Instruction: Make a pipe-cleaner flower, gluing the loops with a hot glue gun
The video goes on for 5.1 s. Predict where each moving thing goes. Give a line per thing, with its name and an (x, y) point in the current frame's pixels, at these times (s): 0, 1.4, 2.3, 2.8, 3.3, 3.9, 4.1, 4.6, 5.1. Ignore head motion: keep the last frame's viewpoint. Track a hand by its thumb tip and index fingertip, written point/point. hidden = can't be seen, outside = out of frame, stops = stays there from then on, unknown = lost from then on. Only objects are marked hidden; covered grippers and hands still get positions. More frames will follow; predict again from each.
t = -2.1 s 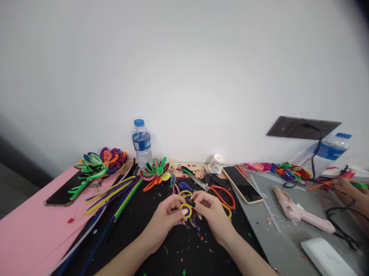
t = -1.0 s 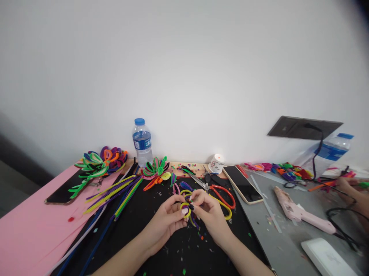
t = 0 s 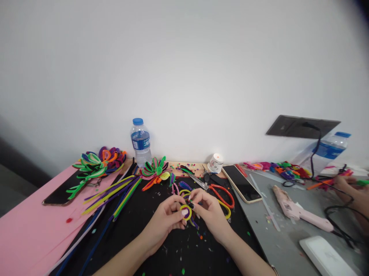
pink hot glue gun: (295, 211) (295, 211) (295, 211) (289, 207) (275, 186) (221, 204) (220, 205) stops
left hand: (189, 211)/(186, 206) (190, 211)/(188, 208) (186, 206)/(185, 203) (184, 204)/(182, 199) (183, 203)/(182, 198) (186, 206)/(184, 203) stops
right hand: (191, 204)/(195, 208) (191, 204)/(196, 209) (266, 191)/(257, 182) (295, 211)/(292, 206) (266, 191)/(258, 178) (217, 217)/(212, 212) (216, 217)/(210, 211) (216, 217)/(214, 217) (215, 219)/(214, 218)

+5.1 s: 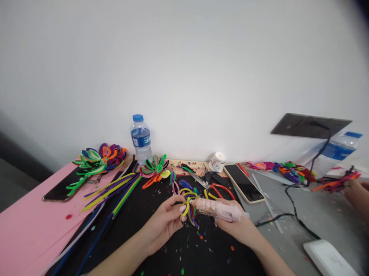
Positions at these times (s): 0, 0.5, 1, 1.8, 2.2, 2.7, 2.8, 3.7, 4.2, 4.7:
pink hot glue gun: (221, 210) (221, 210) (222, 208) (222, 210) (222, 210) (228, 201) (234, 197) (282, 195) (280, 200) (291, 209)
left hand: (186, 208)/(185, 202) (186, 207)/(186, 201) (186, 209)/(186, 202) (186, 208)/(186, 202) (187, 208)/(186, 202) (187, 210)/(186, 203) (186, 210)/(185, 203) (187, 212)/(186, 206) (188, 212)/(186, 207) (190, 214)/(188, 210)
right hand: (216, 219)/(215, 219) (216, 219)/(218, 221) (217, 217)/(216, 215) (216, 220)/(216, 220) (218, 218)/(216, 218) (219, 209)/(214, 201) (222, 202)/(218, 193) (282, 201)/(285, 196) (287, 199)/(284, 193) (202, 197)/(192, 202)

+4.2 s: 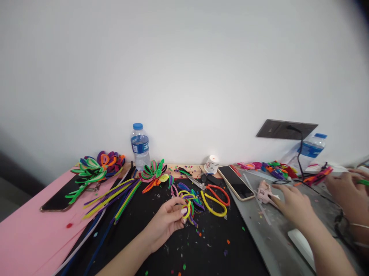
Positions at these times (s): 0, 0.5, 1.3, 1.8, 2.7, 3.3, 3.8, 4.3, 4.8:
left hand: (187, 210)/(186, 206) (189, 211)/(188, 208) (189, 210)/(187, 208) (187, 207)/(185, 205) (185, 206)/(184, 204) (184, 206)/(184, 203) (184, 206)/(184, 201) stops
right hand: (272, 193)/(270, 188) (199, 195)/(191, 200) (204, 200)/(194, 206) (202, 203)/(192, 206) (200, 205)/(190, 206) (198, 209)/(192, 216) (198, 210)/(195, 221) (193, 214)/(190, 212) (192, 215)/(190, 213)

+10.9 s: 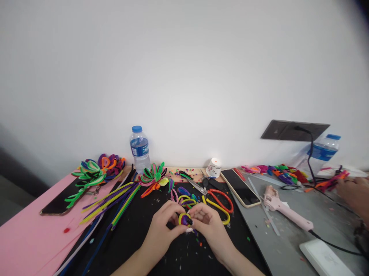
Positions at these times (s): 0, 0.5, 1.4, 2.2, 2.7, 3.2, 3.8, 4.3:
right hand: (188, 222)/(191, 215) (188, 222)/(191, 215) (188, 223)/(191, 216) (188, 223)/(193, 213) (188, 218)/(189, 223) stops

